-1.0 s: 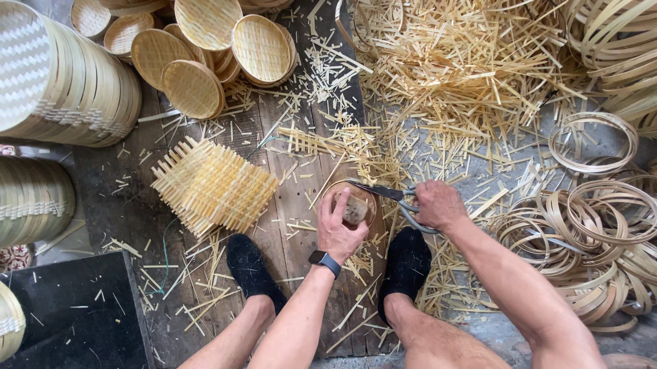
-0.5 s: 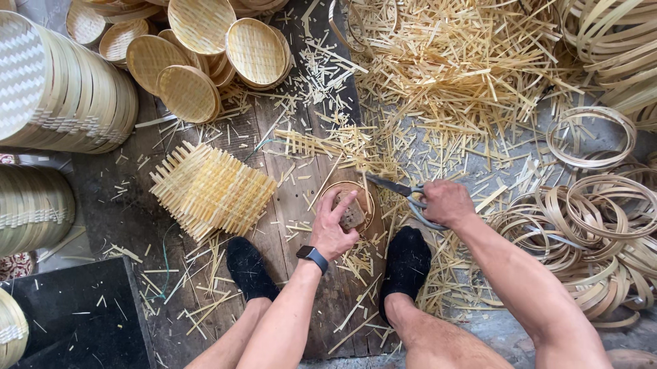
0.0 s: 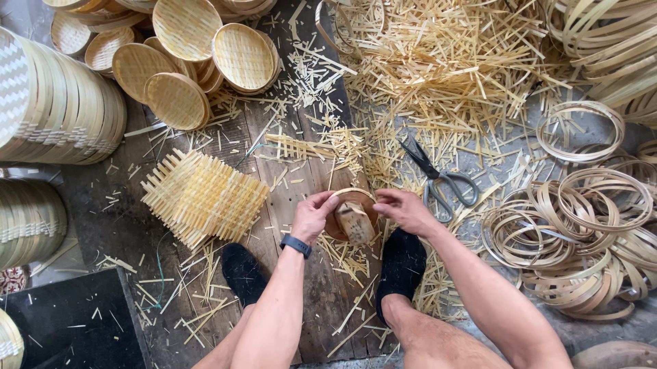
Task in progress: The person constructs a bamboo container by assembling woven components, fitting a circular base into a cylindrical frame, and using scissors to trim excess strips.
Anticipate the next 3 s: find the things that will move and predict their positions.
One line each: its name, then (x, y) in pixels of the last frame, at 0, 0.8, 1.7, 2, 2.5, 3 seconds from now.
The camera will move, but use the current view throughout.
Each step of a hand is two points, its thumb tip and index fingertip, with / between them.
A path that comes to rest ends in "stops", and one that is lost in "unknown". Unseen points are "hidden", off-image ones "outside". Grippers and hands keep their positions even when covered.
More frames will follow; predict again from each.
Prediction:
round wooden mold with block handle: (352, 217) (340, 210) (375, 231) (383, 229) (340, 232) (331, 222)
small round woven bamboo tray: (350, 213) (340, 212) (336, 222) (261, 58) (233, 56) (233, 56)
left hand: (336, 199)/(335, 193) (328, 227)/(331, 225) (315, 200)/(317, 201) (257, 142)/(266, 135) (324, 219)/(316, 210) (238, 218)/(213, 197)
right hand: (379, 207)/(381, 197) (365, 215)/(367, 219) (383, 229)/(377, 217) (391, 227)/(386, 217) (351, 226)/(351, 213) (346, 221)/(343, 208)

